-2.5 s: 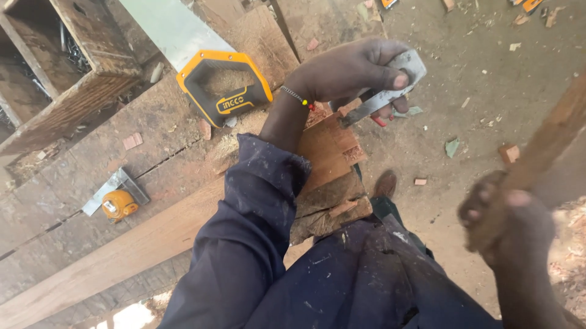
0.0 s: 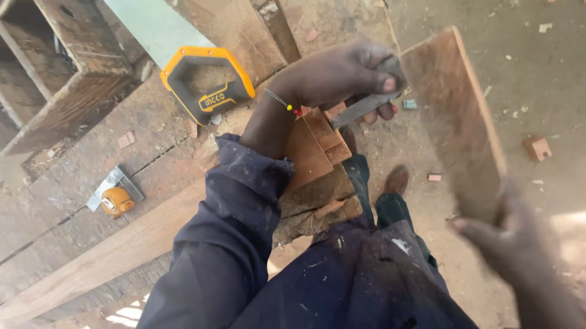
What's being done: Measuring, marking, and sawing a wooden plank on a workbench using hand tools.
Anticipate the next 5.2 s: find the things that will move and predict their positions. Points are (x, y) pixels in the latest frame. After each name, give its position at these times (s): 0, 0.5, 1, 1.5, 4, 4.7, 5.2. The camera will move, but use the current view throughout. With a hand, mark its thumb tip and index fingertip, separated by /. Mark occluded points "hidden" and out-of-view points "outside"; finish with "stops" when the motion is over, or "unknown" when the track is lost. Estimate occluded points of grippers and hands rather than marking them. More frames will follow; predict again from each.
flat metal chisel blade: (371, 101) (346, 91) (390, 104) (388, 116) (378, 116) (372, 122) (335, 95)
wooden block mallet: (460, 133) (492, 146) (554, 142) (518, 149) (585, 228) (566, 193) (551, 170)
left hand: (397, 94)/(395, 98) (352, 85)/(363, 94) (408, 102)/(417, 103) (412, 117)/(416, 116) (410, 111)/(411, 110) (397, 118)/(401, 121) (341, 78)/(356, 95)
right hand: (446, 229)/(476, 182) (462, 228)/(477, 204) (516, 223)/(523, 214) (472, 247)/(477, 262) (568, 238)/(570, 246) (478, 246)/(495, 222) (502, 235)/(507, 184)

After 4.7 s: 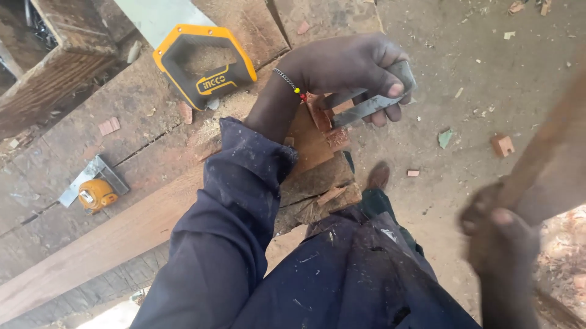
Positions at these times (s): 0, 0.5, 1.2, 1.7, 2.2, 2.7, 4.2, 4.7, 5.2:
flat metal chisel blade: (375, 101) (344, 71) (372, 86) (362, 89) (365, 90) (366, 93) (384, 92) (368, 112) (372, 113)
wooden block mallet: (548, 164) (534, 145) (501, 115) (449, 135) (540, 180) (539, 184) (548, 164) (462, 146) (463, 162)
left hand: (401, 95)/(402, 100) (354, 51)/(363, 72) (399, 81)/(391, 80) (387, 82)/(383, 82) (391, 83)/(389, 81) (392, 86)/(392, 84) (401, 87)/(399, 83) (387, 108)/(389, 111) (391, 106)/(388, 108)
right hand: (471, 217)/(484, 195) (494, 205)/(493, 160) (448, 211)/(451, 213) (428, 223)/(455, 183) (504, 208)/(515, 184) (500, 207)/(511, 189) (527, 191)/(534, 189) (452, 239)/(474, 204) (446, 239)/(470, 203)

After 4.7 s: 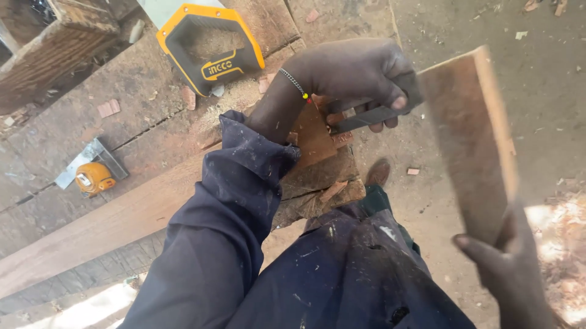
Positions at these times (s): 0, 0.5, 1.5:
flat metal chisel blade: (380, 111) (385, 113) (121, 70)
wooden block mallet: (472, 151) (471, 167) (280, 111)
left hand: (400, 108)/(402, 112) (405, 107)/(402, 108) (89, 67)/(94, 60)
right hand: (456, 244)/(480, 210) (449, 244)/(476, 209) (329, 185)/(347, 112)

